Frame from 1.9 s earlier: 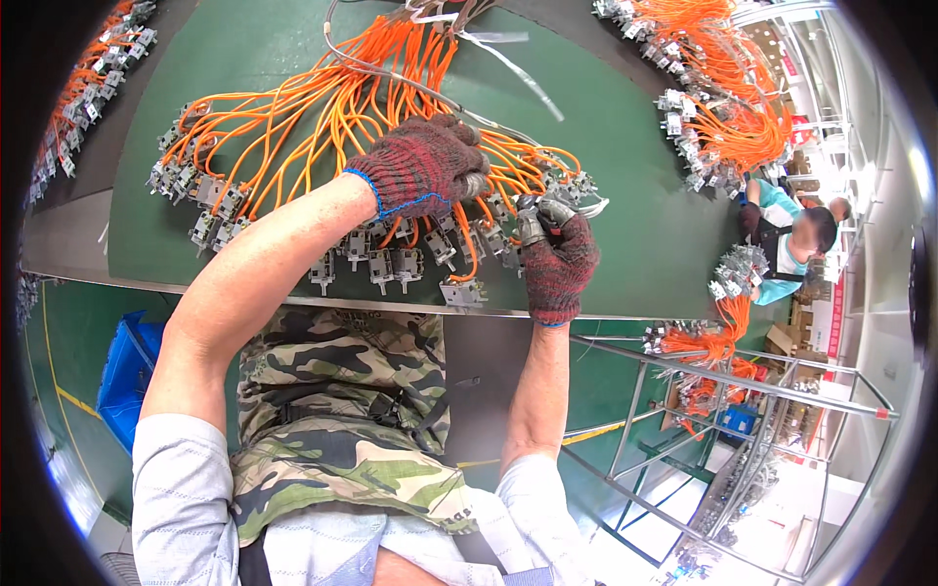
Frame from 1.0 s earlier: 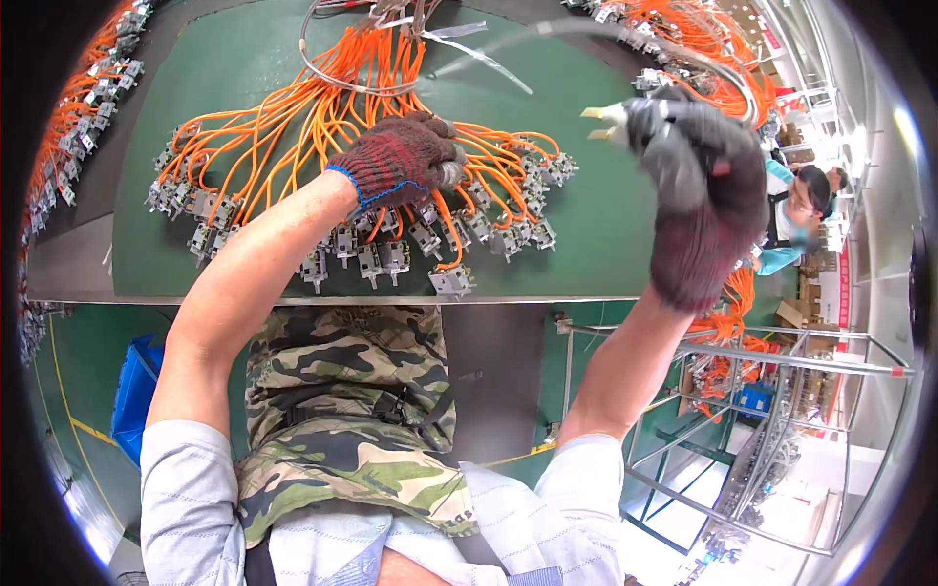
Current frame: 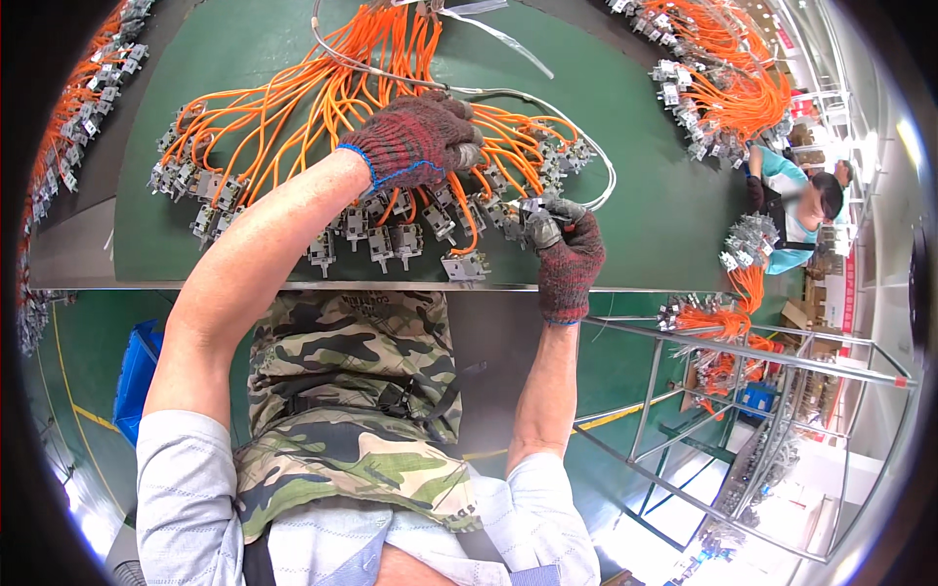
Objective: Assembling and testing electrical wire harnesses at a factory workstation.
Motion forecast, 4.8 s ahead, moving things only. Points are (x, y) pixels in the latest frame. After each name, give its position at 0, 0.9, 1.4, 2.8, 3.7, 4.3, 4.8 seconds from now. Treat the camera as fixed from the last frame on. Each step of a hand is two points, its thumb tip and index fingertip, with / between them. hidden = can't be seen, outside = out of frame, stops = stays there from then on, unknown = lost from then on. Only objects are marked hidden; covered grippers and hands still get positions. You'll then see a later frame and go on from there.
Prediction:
test probe with grey cable: (533, 211) (503, 220) (521, 260) (483, 209) stops
left hand: (473, 156)/(472, 141) (474, 162)/(475, 142) (442, 188)/(460, 151) (416, 180)/(433, 160) (429, 193)/(431, 185) (430, 188)/(438, 182) (423, 185)/(431, 184)
right hand: (539, 217)/(552, 205) (508, 226)/(523, 215) (534, 255)/(544, 250) (482, 222)/(498, 208) (495, 217)/(509, 203) (488, 218)/(500, 205) (488, 215)/(500, 201)

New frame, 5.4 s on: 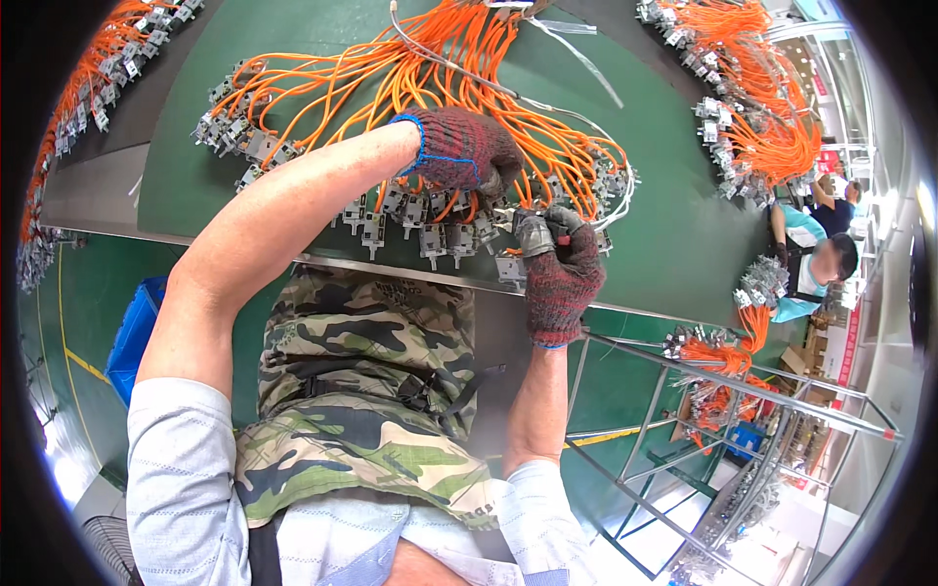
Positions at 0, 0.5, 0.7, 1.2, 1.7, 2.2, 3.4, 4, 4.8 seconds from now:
bundle of orange wire harnesses with metal switches: (418, 91) (415, 93) (415, 91) (420, 128) (423, 129) (423, 126) (421, 121) (429, 117) (438, 112)
test probe with grey cable: (520, 218) (518, 215) (518, 215) (508, 250) (506, 248) (509, 214) (477, 209) (481, 216) (473, 228)
left hand: (484, 187)/(493, 182) (487, 189)/(496, 184) (486, 186)/(500, 180) (252, 85)/(242, 42) (228, 100)/(224, 61) (238, 99)/(235, 71) (247, 88)/(246, 55) unknown
right hand: (532, 224)/(550, 209) (524, 221)/(544, 206) (522, 226)/(540, 208) (507, 259)/(534, 245) (498, 261)/(522, 249) (506, 230)/(529, 213) (477, 228)/(491, 210) (480, 231)/(497, 215) (461, 240)/(476, 223)

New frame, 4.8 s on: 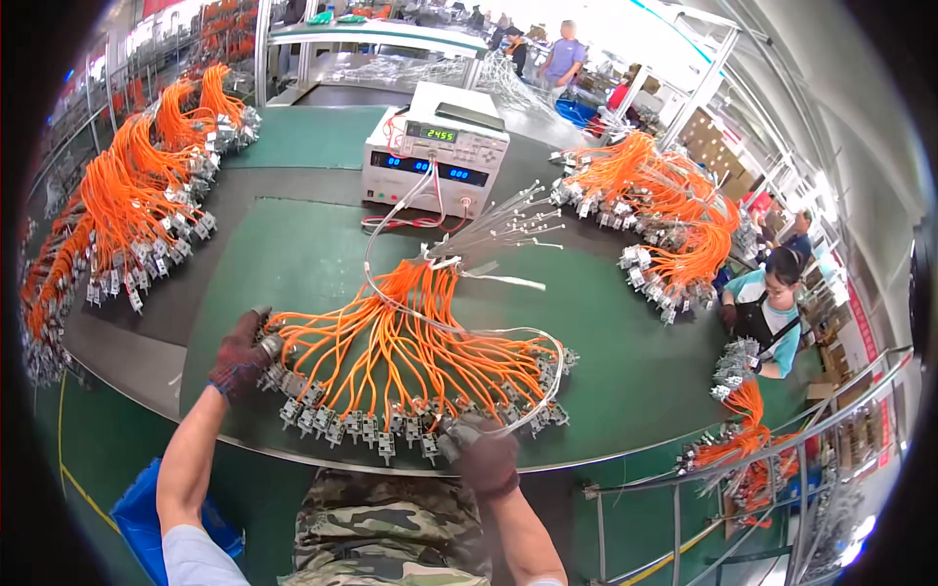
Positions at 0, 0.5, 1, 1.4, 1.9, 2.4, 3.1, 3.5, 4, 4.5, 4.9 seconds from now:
bundle of orange wire harnesses with metal switches: (410, 349) (417, 354) (433, 349) stops
test probe with grey cable: (451, 431) (503, 413) (537, 419) (523, 403) (516, 404) (508, 411) (509, 403) (505, 402) (489, 400) (497, 412) (505, 411)
left hand: (277, 343)/(265, 312) (299, 358)/(276, 332) (318, 367)/(290, 341) (317, 365)/(291, 338) (318, 377)/(291, 348) (325, 379)/(296, 349) (317, 371)/(291, 342) (397, 426)/(391, 403) outside outside outside/(476, 568)
right hand: (445, 441)/(452, 428) (479, 421)/(483, 411) (550, 419)/(554, 412) (528, 399)/(536, 392) (513, 405)/(521, 403) (502, 411)/(515, 409) (513, 403)/(523, 396) (509, 406)/(518, 396) (500, 404)/(511, 396) (511, 410)/(520, 400) (512, 412)/(521, 402)

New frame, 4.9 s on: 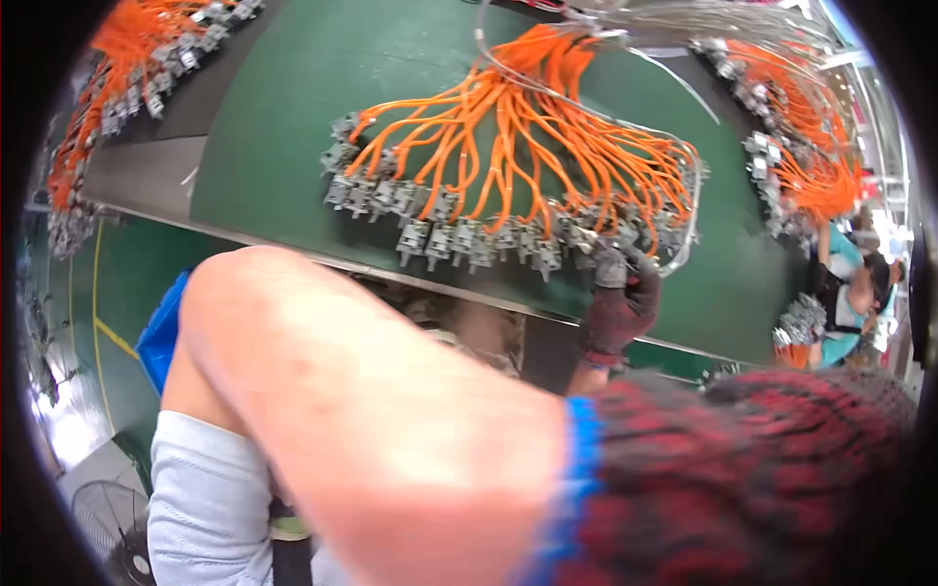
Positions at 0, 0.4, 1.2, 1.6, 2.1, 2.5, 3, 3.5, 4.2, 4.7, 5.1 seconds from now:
bundle of orange wire harnesses with metal switches: (525, 144) (525, 144) (550, 148) (554, 148) stops
test probe with grey cable: (601, 249) (626, 257) (612, 246) (621, 246) (630, 256) (623, 252) (616, 246) (619, 244) (595, 235) (585, 267) (581, 256)
left hand: (433, 574)/(553, 542) (563, 195)/(562, 114) (397, 221)/(387, 114) (418, 233)/(398, 131) (437, 238)/(416, 154) (436, 232)/(419, 155) (452, 241)/(435, 165) stops
right hand: (610, 253)/(622, 245) (638, 267)/(652, 258) (612, 255)/(628, 251) (619, 258)/(633, 254) (644, 254)/(647, 249) (635, 255)/(642, 246) (626, 248)/(635, 239) (630, 244)/(634, 236) (601, 238)/(610, 230) (595, 272)/(605, 266) (585, 255)/(597, 251)

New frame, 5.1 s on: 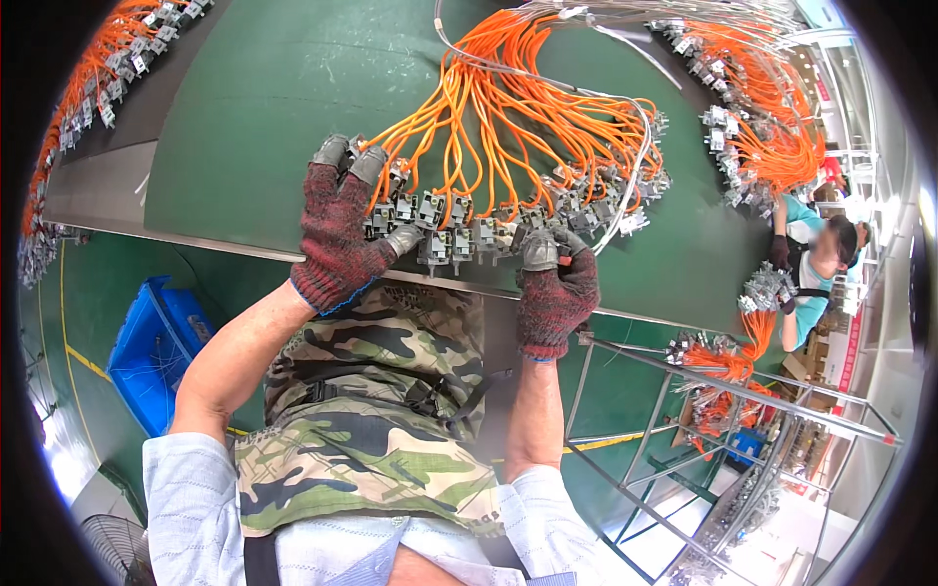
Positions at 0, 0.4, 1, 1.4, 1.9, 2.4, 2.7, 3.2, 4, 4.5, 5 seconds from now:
bundle of orange wire harnesses with metal switches: (510, 129) (508, 131) (507, 129) (503, 132) (504, 135) (498, 130) (501, 132) (498, 134) (511, 142) (538, 154) (540, 151)
test probe with grey cable: (536, 236) (530, 227) (495, 221) (499, 252) (485, 256) (479, 233) (485, 231) (503, 242) (532, 250) (573, 252) (567, 260)
left hand: (404, 229)/(377, 152) (408, 229)/(377, 155) (410, 229)/(381, 156) (417, 224)/(383, 154) (411, 226)/(382, 157) (415, 223)/(381, 156) (414, 223)/(383, 157) (415, 224)/(386, 159) (445, 246)/(416, 179) (472, 308)/(457, 214) (448, 302)/(445, 218)
right hand: (541, 235)/(552, 230) (529, 234)/(547, 229) (492, 225)/(509, 214) (492, 252)/(516, 239) (475, 259)/(499, 245) (474, 240)/(500, 222) (491, 244)/(517, 229) (502, 258)/(522, 234) (528, 262)/(539, 240) (572, 265)/(583, 245) (560, 271)/(575, 251)

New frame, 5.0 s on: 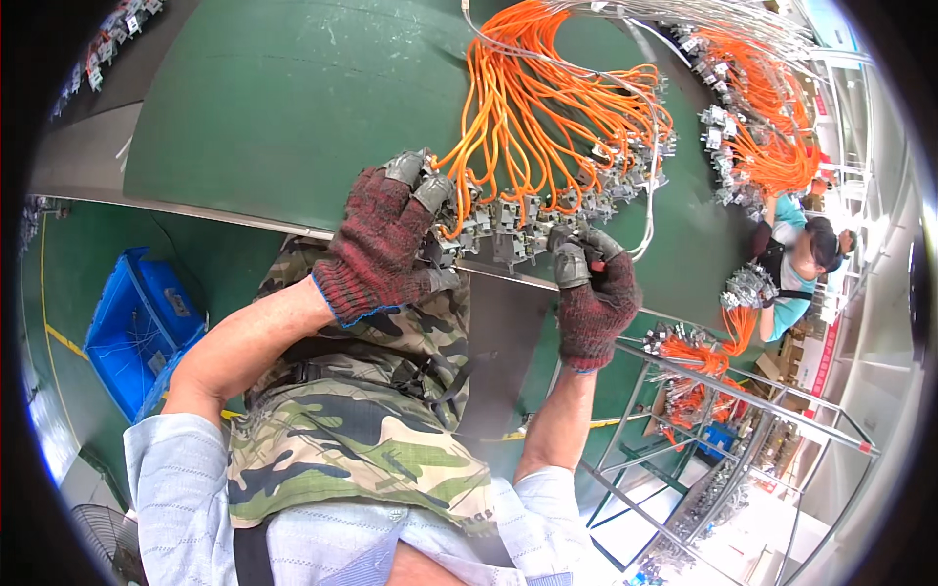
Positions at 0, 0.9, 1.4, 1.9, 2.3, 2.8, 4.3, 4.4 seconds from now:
bundle of orange wire harnesses with metal switches: (550, 125) (534, 122) (531, 121) (525, 117) stops
test probe with grey cable: (569, 237) (503, 217) (510, 214) (497, 206) (495, 214) (506, 215) stops
left hand: (440, 275)/(446, 184) (430, 269)/(437, 194) (426, 266)/(433, 194) (424, 264)/(431, 194) (418, 266)/(431, 193) (428, 270)/(426, 197) (417, 267)/(426, 197) (416, 267)/(425, 198)
right hand: (561, 249)/(577, 229) (507, 231)/(514, 205) (512, 228)/(519, 205) (499, 215)/(512, 189) (496, 227)/(501, 202) (508, 226)/(518, 204) stops

